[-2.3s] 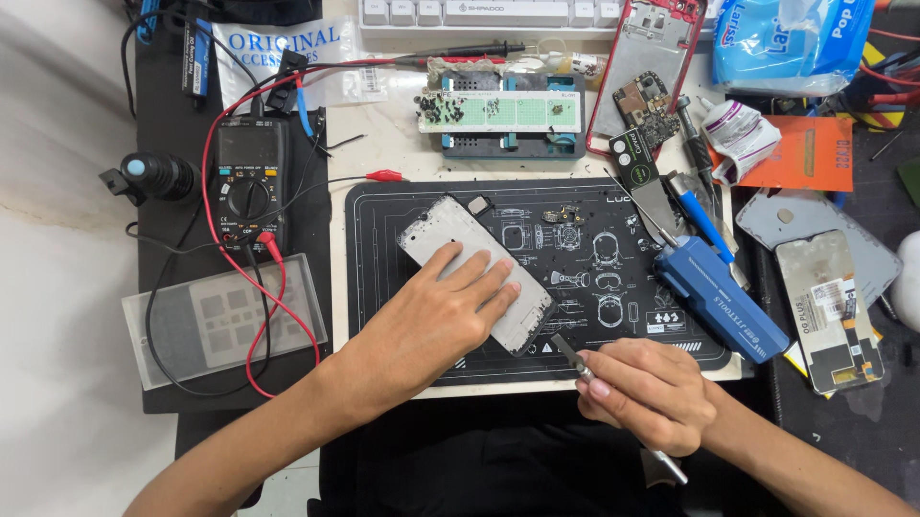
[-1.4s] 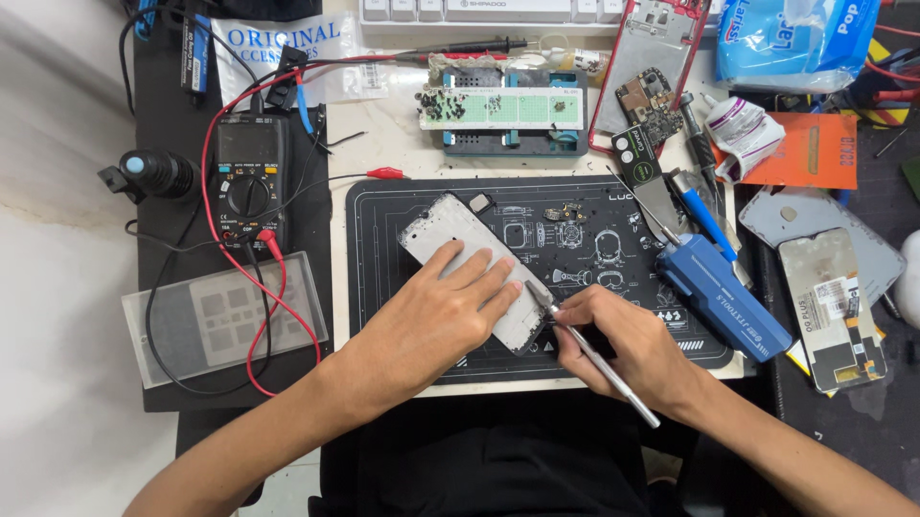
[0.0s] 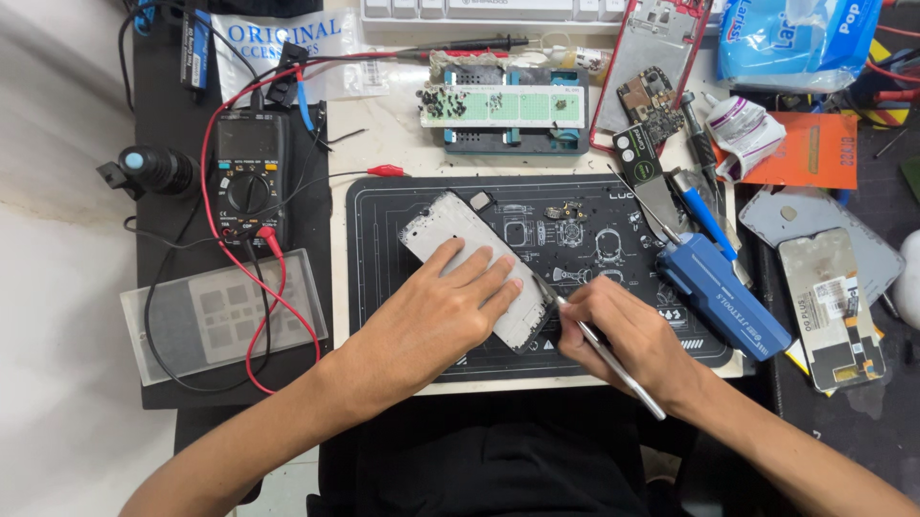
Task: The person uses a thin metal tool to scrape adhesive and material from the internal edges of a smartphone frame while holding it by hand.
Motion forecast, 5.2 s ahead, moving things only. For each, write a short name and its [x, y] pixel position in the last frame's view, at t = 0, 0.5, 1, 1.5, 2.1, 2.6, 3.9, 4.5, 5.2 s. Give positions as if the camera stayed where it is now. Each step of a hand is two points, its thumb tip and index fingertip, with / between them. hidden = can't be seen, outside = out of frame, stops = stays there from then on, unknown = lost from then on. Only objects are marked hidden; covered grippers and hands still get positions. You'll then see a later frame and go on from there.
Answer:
thin metal craft knife: [599, 348] [597, 349] [595, 348] [598, 345] [594, 341] [579, 331] [623, 347] [610, 363] [606, 361]
right hand: [566, 327]/[570, 309] [561, 329]/[568, 312] [556, 327]/[566, 311] [555, 322]/[566, 310] [552, 321]/[562, 307] [547, 318]/[559, 304] [577, 325]/[591, 310] [567, 334]/[577, 311] [566, 335]/[575, 315]

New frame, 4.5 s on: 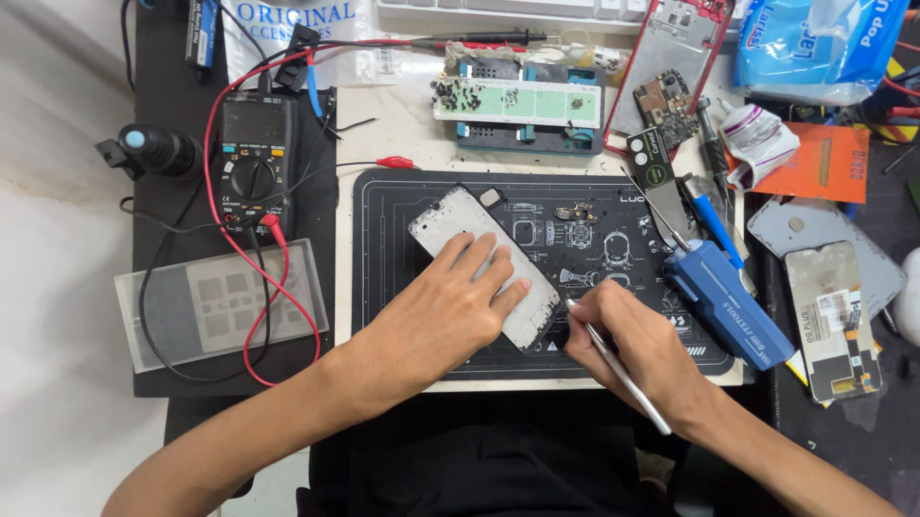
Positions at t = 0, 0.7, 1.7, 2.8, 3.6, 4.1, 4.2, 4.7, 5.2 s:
silver smartphone frame: [484, 267] [486, 267] [484, 267] [481, 269] [488, 269] [490, 293] stops
thin metal craft knife: [612, 360] [609, 359] [606, 349] [588, 329] [595, 320] [611, 358] [614, 356] [614, 355] [594, 336]
left hand: [474, 312]/[514, 271] [477, 312]/[514, 271] [477, 314]/[516, 273] [479, 310]/[514, 271] [487, 313]/[519, 272] [497, 339]/[529, 292] [498, 339]/[529, 292] [495, 337]/[529, 293] [492, 332]/[509, 292]
right hand: [570, 330]/[581, 308] [568, 332]/[579, 312] [572, 326]/[578, 312] [545, 303]/[558, 286] [552, 295]/[561, 277] [574, 342]/[580, 322] [576, 342]/[582, 320] [577, 340]/[583, 321] [558, 330]/[563, 314]

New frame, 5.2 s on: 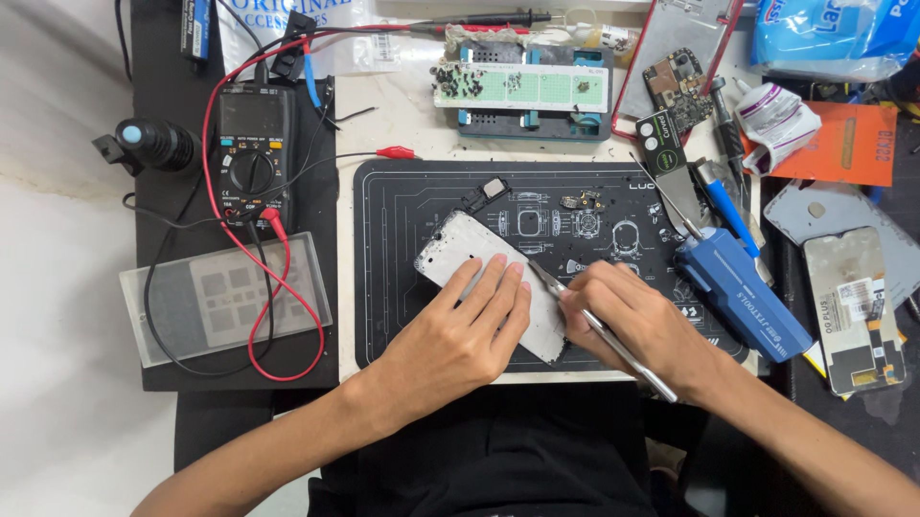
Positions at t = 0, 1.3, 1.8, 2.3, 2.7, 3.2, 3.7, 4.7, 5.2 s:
thin metal craft knife: [602, 329] [601, 334] [638, 335] [649, 341] [659, 347] [647, 345] [643, 336] [609, 335] [618, 352]
left hand: [498, 323]/[515, 284] [487, 328]/[515, 283] [487, 329]/[516, 282] [487, 326]/[515, 280] [488, 325]/[517, 281] [487, 328]/[515, 281] [485, 329]/[513, 283] [465, 313]/[511, 282] [462, 313]/[504, 280]
right hand: [566, 322]/[571, 307] [561, 324]/[575, 309] [588, 316]/[595, 292] [595, 323]/[606, 307] [601, 327]/[611, 308] [596, 328]/[602, 311] [593, 324]/[599, 309] [575, 324]/[571, 304] [574, 332]/[581, 315]

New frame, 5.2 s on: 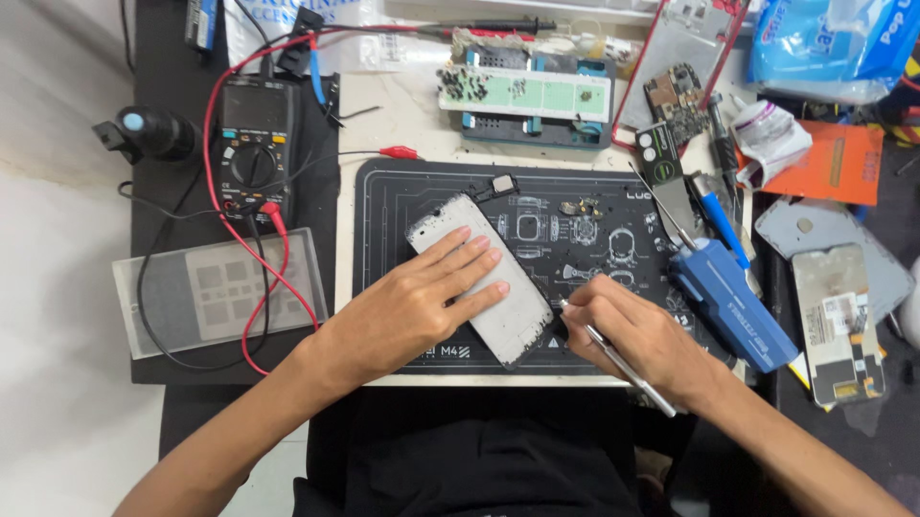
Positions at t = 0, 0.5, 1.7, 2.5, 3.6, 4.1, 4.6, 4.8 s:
thin metal craft knife: [611, 353] [588, 333] [588, 330] [584, 329] [588, 337] [576, 318] stops
right hand: [568, 333]/[576, 316] [551, 310]/[558, 296] [547, 302]/[551, 286] [541, 302]/[550, 290] [548, 318]/[557, 306] [535, 296]/[547, 281] stops

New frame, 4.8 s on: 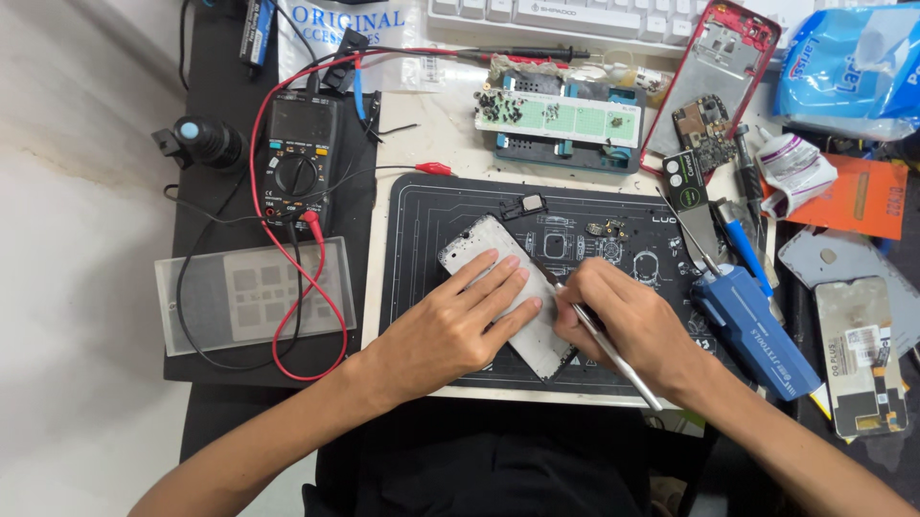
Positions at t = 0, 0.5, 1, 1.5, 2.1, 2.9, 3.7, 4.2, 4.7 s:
thin metal craft knife: [601, 339] [620, 327] [618, 368] [623, 377] [622, 369] [643, 372] [638, 377] stops
right hand: [557, 316]/[569, 300] [585, 304]/[601, 296] [581, 338]/[591, 325] [577, 338]/[594, 333] [577, 326]/[597, 327] [590, 347]/[595, 328] [588, 351]/[600, 338] stops

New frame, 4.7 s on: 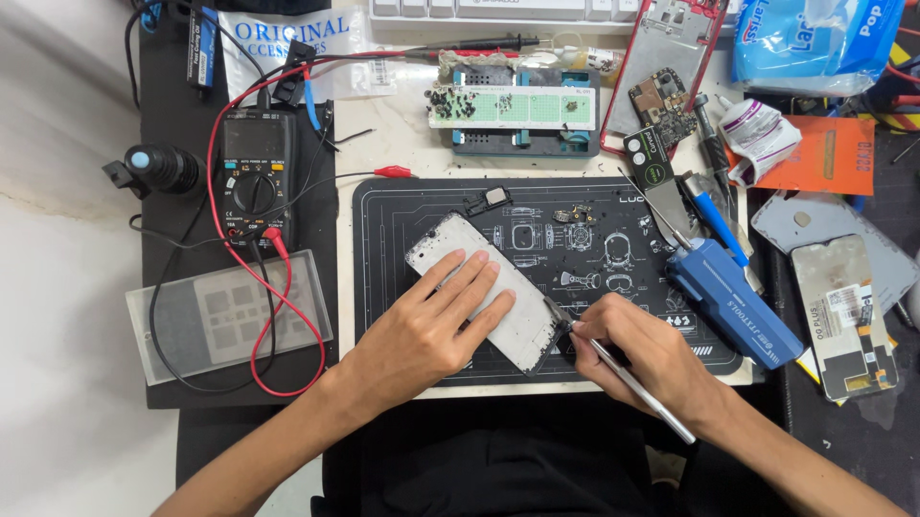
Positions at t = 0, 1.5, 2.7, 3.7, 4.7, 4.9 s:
silver smartphone frame: [484, 292] [482, 293] [481, 295] [508, 320] stops
thin metal craft knife: [620, 369] [596, 353] [567, 326] [599, 354] [607, 360] [608, 368]
right hand: [575, 347]/[580, 330] [558, 341]/[565, 327] [528, 311]/[536, 296] [552, 338]/[558, 320] [559, 332]/[569, 320] [563, 347]/[572, 337]

